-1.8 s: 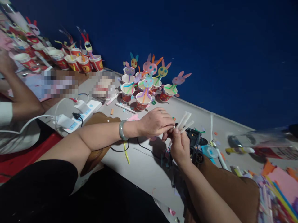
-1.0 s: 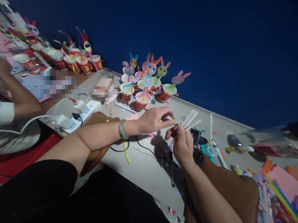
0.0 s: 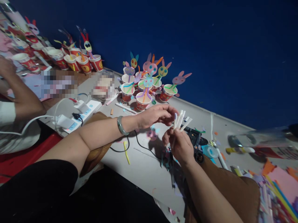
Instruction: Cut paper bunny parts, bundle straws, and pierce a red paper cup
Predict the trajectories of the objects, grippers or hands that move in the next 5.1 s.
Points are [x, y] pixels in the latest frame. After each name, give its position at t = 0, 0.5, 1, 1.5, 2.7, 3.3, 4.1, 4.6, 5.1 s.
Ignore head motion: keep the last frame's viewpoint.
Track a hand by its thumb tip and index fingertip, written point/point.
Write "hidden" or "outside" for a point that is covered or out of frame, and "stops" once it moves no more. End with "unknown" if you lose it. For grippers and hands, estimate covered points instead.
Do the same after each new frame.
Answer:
bundle of white straws: [179, 123] [183, 123] [189, 121] [188, 122] [169, 115] [176, 123] [170, 120] [178, 126] [175, 129]
small lilac paper scrap: [176, 116] [176, 116] [152, 177] stops
left hand: [171, 116]/[177, 114] [176, 115]/[172, 114] [148, 169]/[155, 169] [178, 126]/[177, 129] [174, 116]/[175, 124] [184, 130]/[172, 131] [178, 123]/[173, 127] [184, 133]/[176, 135] [181, 139]/[174, 146]
right hand: [176, 128]/[170, 133] [180, 126]/[173, 132] [185, 123]/[177, 129] [182, 125]/[174, 130] [165, 130]/[169, 132] [181, 126]/[182, 128] [178, 127]/[178, 125] [181, 125]/[176, 124] [179, 128]/[168, 124]

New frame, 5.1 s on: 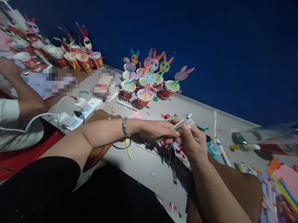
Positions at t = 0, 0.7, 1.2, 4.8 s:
bundle of white straws: [177, 126] [186, 129] [187, 128] [138, 161]
left hand: [183, 136]/[177, 143] [180, 140]/[170, 146] [185, 137]/[172, 144] [133, 155]/[139, 153]
right hand: [181, 125]/[170, 121] [184, 121]/[168, 122] [185, 124]/[179, 123] unknown

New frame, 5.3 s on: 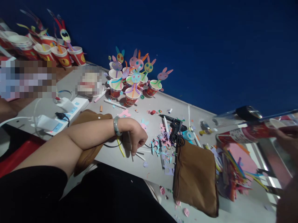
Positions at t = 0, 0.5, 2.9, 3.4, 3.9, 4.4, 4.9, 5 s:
red paper cup: hidden [215, 111] [163, 107] stops
left hand: [131, 154]/[132, 148] [165, 133]/[171, 117] [170, 121]/[164, 108] [169, 121]/[165, 108] stops

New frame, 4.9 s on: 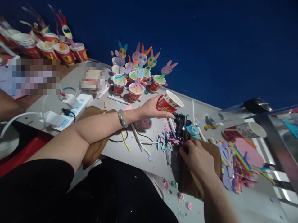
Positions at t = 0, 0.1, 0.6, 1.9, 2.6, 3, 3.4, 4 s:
red paper cup: [169, 102] [169, 102] [168, 101] [163, 99] [173, 124] [173, 128] [172, 129] [176, 120]
purple-handled thread snips: [180, 144] [181, 144] [198, 146] [180, 108] [178, 109] [181, 111] [181, 112] [181, 106]
left hand: [175, 117]/[169, 103] [175, 117]/[169, 103] [176, 113]/[170, 104] [169, 92]/[166, 98] [169, 136]/[172, 125] [167, 141]/[175, 126] [165, 142]/[175, 127] [174, 134]/[179, 119]
right hand: [181, 146]/[184, 147] [183, 146]/[185, 146] [202, 145]/[199, 145] [175, 115]/[175, 112] [174, 113]/[171, 112] [180, 113]/[184, 111] [182, 112]/[182, 111] [191, 111]/[191, 111]

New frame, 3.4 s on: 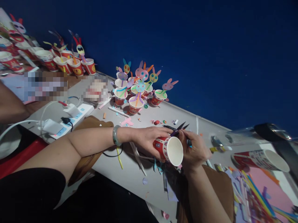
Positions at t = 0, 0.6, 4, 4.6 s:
red paper cup: [169, 149] [172, 141] [165, 121] [158, 111]
purple-handled thread snips: [179, 131] [179, 125] hidden [169, 137]
left hand: [160, 163]/[171, 147] [168, 157]/[176, 140] [166, 112]/[170, 119] [159, 101]/[164, 109]
right hand: [180, 131]/[180, 131] [190, 132]/[190, 132] unknown

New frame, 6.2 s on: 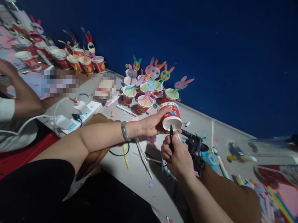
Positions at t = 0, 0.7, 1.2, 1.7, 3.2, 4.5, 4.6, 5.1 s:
red paper cup: [170, 116] [169, 116] [169, 116] [169, 116] [169, 112] [179, 112] [178, 112] [175, 112]
purple-handled thread snips: [171, 138] [172, 137] [172, 137] [172, 137] [175, 131] [175, 138] [175, 132] [175, 139]
left hand: [173, 104]/[179, 115] [170, 105]/[178, 115] [171, 106]/[177, 114] [174, 105]/[177, 114] [183, 115]/[174, 114] [178, 121]/[179, 116] [181, 123]/[181, 116] [181, 127]/[181, 120]
right hand: [173, 131]/[166, 141] [175, 129]/[169, 142] [174, 130]/[167, 141] [174, 130]/[167, 141] [171, 132]/[173, 139] [175, 129]/[171, 141] stops

